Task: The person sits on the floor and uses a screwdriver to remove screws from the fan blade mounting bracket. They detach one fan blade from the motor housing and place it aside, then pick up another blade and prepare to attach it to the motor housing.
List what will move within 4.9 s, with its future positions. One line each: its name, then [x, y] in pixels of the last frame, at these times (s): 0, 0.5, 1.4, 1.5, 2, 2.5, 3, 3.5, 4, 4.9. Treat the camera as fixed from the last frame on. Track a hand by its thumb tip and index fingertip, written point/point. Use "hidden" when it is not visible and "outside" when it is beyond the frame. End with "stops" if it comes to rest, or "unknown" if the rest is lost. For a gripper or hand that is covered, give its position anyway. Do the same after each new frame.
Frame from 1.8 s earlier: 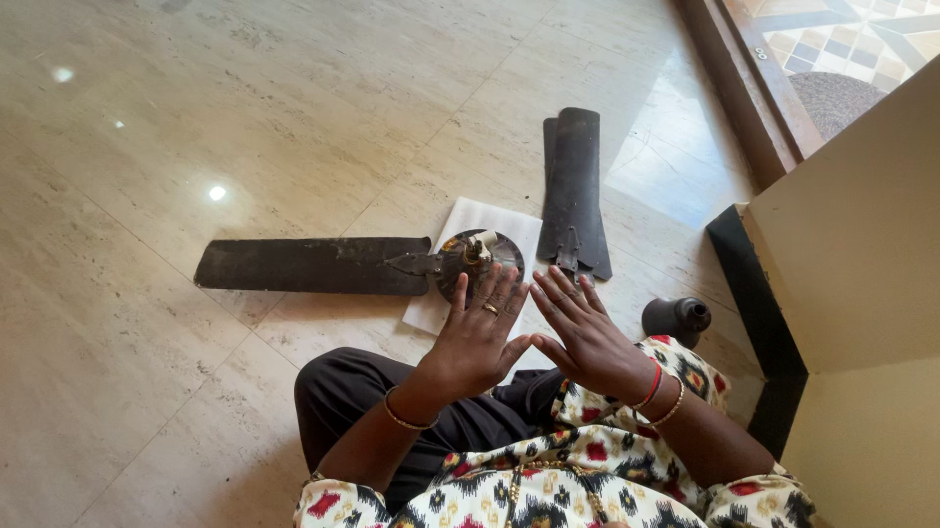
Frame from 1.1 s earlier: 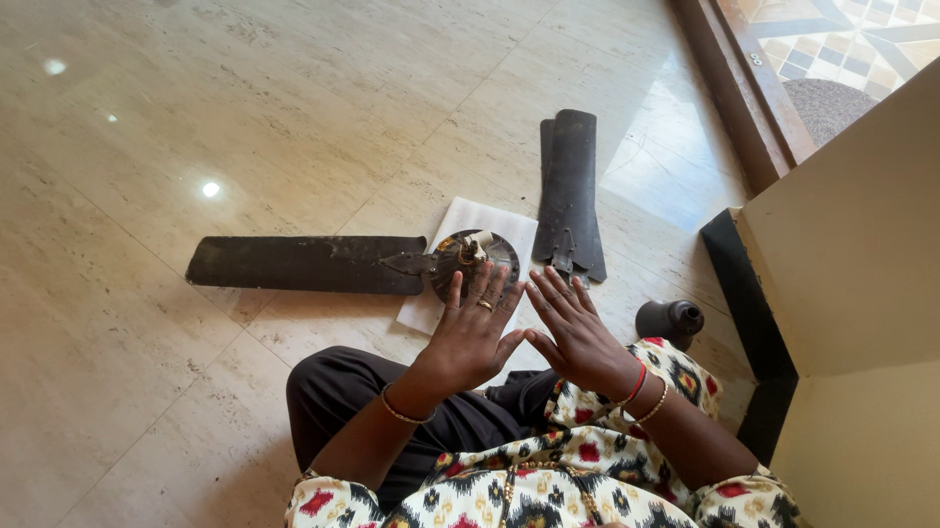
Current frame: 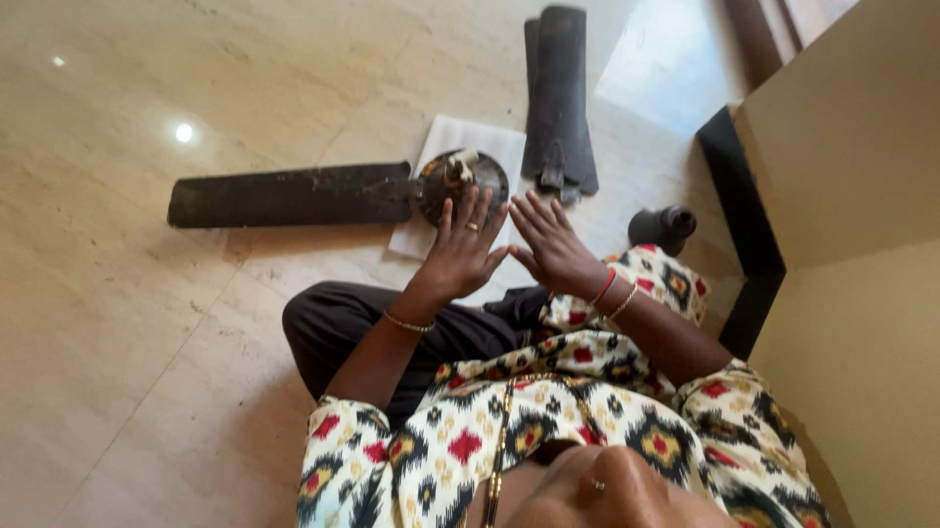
left hand: [507, 252]/[503, 204] [505, 254]/[501, 218] [537, 355]/[534, 354] [533, 347]/[529, 350] [515, 343]/[511, 341] [448, 284]/[439, 277] [436, 265]/[431, 263] [423, 247]/[420, 246] [424, 251]/[425, 250] [450, 246]/[454, 247]
right hand: [510, 252]/[512, 206] [508, 257]/[506, 216] [502, 254]/[511, 253] [503, 255]/[510, 252] [498, 272]/[496, 260] [489, 250]/[493, 235] [469, 248]/[475, 236] [477, 249]/[481, 243] [489, 252]/[487, 241] [510, 228]/[511, 227]

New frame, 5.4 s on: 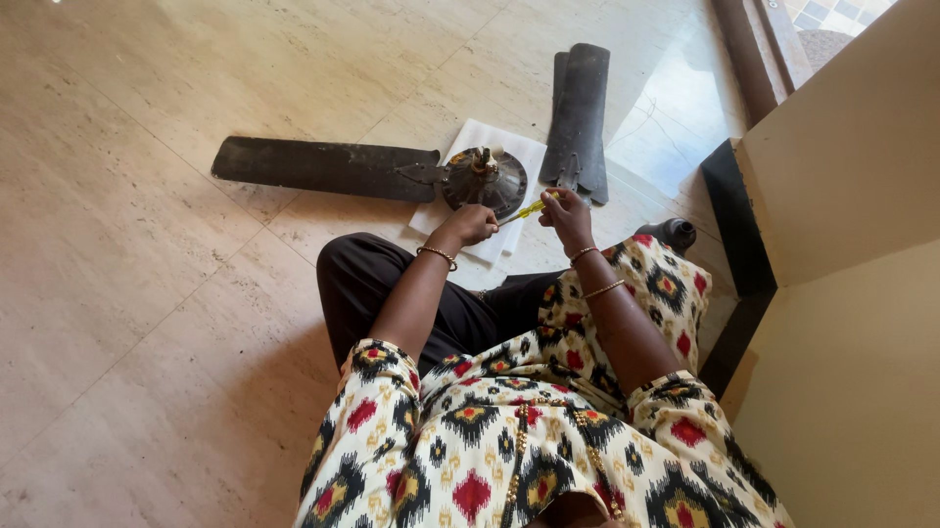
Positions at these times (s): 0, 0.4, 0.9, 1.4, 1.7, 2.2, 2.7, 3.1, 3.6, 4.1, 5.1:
yellow-handled screwdriver: [526, 211] [519, 224] [507, 240] [521, 219] [591, 185] [608, 183] [589, 183] [587, 188] stops
left hand: [497, 230]/[495, 230] [491, 252]/[489, 248] [483, 271]/[474, 265] [494, 304]/[474, 302] [502, 300]/[482, 299] [453, 248]/[447, 247] [442, 251]/[440, 252] [436, 249]/[437, 250] [455, 251]/[458, 251] [463, 239]/[464, 243] [465, 245]/[464, 237]
right hand: [545, 194]/[545, 194] [527, 211]/[530, 206] [509, 228]/[515, 222] [524, 213]/[534, 195] [594, 179]/[602, 165] [619, 176]/[629, 166] [600, 176]/[608, 165] [593, 181]/[601, 171] [583, 189]/[591, 179] [581, 188]/[589, 178] [588, 184]/[597, 175]

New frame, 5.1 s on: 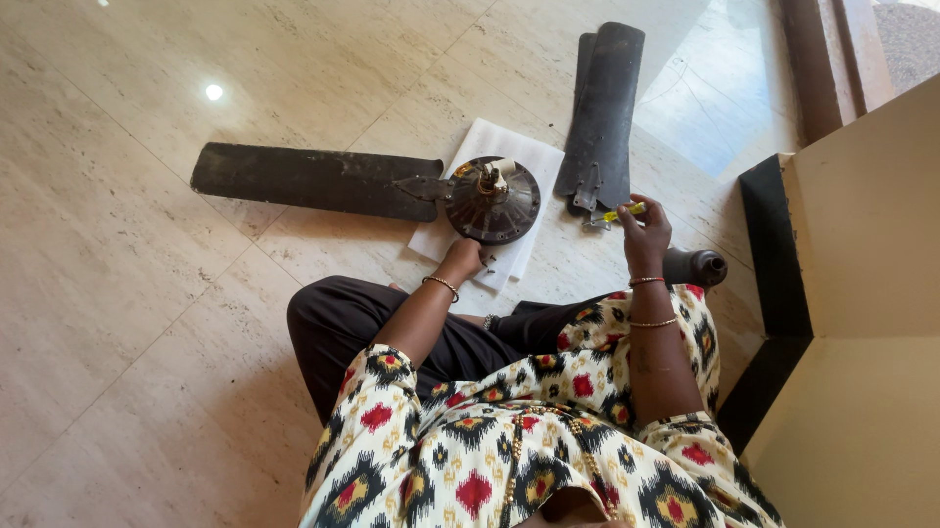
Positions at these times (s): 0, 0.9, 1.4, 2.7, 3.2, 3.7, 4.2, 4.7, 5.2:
yellow-handled screwdriver: [615, 214] [618, 212] [622, 211] [606, 217] [605, 217] [611, 215] [612, 221] [598, 213] [584, 240]
left hand: [482, 261]/[481, 252] [493, 266]/[494, 266] [487, 272]/[492, 269] [496, 272]/[497, 273] [496, 270]/[499, 269] [489, 239]/[494, 239] [480, 230]/[499, 245] [454, 247]/[458, 255] [494, 314]/[487, 313]
right hand: [621, 208]/[631, 197] [622, 206]/[633, 195] [630, 206]/[639, 197] [607, 210]/[618, 199] [608, 211]/[618, 200] [611, 210]/[622, 200] [612, 212]/[625, 203] [595, 216]/[593, 202] [557, 241]/[559, 235]

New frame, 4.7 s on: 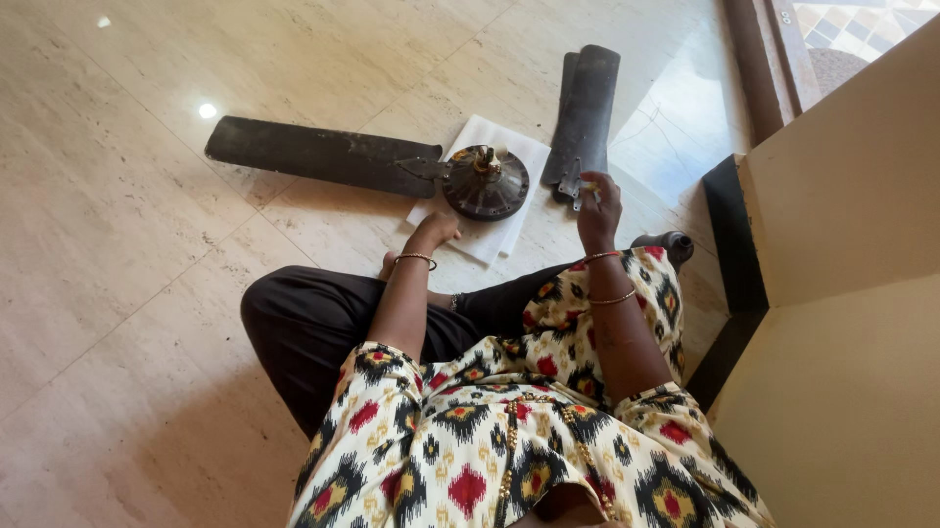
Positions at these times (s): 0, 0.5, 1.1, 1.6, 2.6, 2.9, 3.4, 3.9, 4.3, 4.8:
yellow-handled screwdriver: [587, 188] [574, 218] [562, 247] [554, 261] [538, 254] [542, 238] [549, 209] [575, 209] stops
left hand: [454, 225]/[457, 234] [488, 291]/[481, 292] [495, 312]/[493, 314] [490, 319]/[493, 318] [462, 251]/[461, 256] [471, 259]/[465, 260] [488, 273]/[483, 273] [500, 242]/[514, 247] [499, 257]/[504, 256] [493, 249]/[496, 246]
right hand: [585, 191]/[583, 177] [550, 213]/[552, 209] [520, 264]/[504, 262] [518, 275]/[500, 268] [487, 249]/[491, 245] [496, 232]/[501, 231] [538, 206]/[543, 203] [562, 200]/[565, 201] [559, 201]/[563, 203] [555, 206]/[560, 206]

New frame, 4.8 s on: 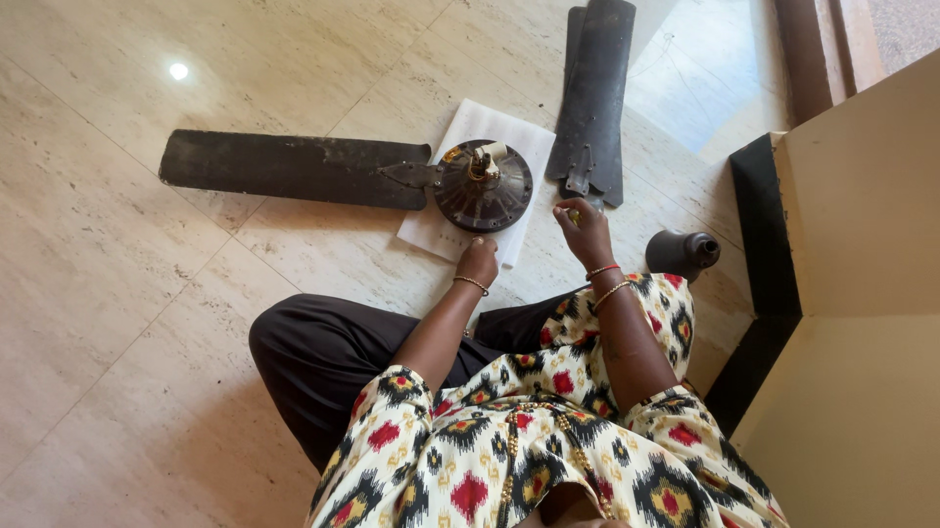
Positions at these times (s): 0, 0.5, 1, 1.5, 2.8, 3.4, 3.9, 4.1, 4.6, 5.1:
yellow-handled screwdriver: [571, 216] [566, 217] [572, 226] [566, 223] [434, 174] [438, 171] [428, 173] [429, 173] [428, 167] [427, 161]
bunch of small dark screws: [492, 259] [490, 252] [474, 268] stops
left hand: [489, 252]/[492, 247] [490, 259]/[486, 244] [461, 243]/[443, 228] [421, 165]/[403, 158] [424, 185]/[428, 183] [424, 197]/[430, 188] [428, 185]/[432, 165] [434, 179]/[434, 163] [433, 170]/[430, 151] [438, 177]/[430, 154]
right hand: [556, 210]/[561, 208] [552, 212]/[556, 210] [563, 208]/[574, 210] [559, 217]/[571, 215] [430, 168]/[446, 166] [433, 168]/[447, 161] [431, 163]/[429, 157] stops

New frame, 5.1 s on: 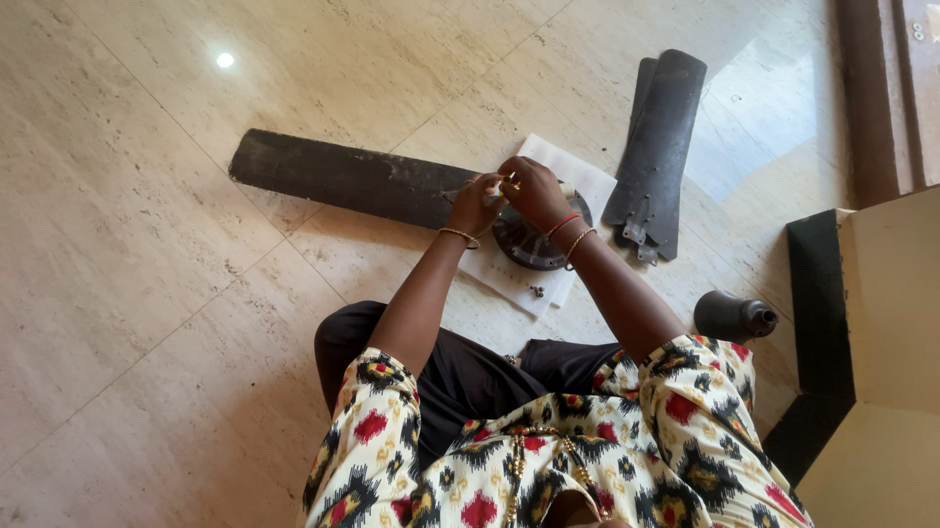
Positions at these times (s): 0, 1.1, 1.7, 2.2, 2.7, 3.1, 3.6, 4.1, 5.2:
yellow-handled screwdriver: [504, 183] [506, 187] [504, 188] [501, 194] [504, 188] [506, 187] [501, 181] [469, 157] [472, 156]
left hand: [506, 200]/[502, 178] [507, 200]/[505, 183] [507, 202]/[499, 185] [511, 204]/[500, 186] [510, 203]/[504, 187] [508, 200]/[500, 189] [510, 189]/[501, 177] [477, 163]/[468, 158] [478, 162]/[471, 158]
right hand: [504, 185]/[503, 175] [503, 188]/[506, 179] [501, 185]/[514, 181] [500, 188]/[517, 188] [504, 191]/[514, 189] [496, 186]/[512, 182] [505, 180]/[506, 169] [505, 212]/[502, 211] [499, 213]/[496, 213]

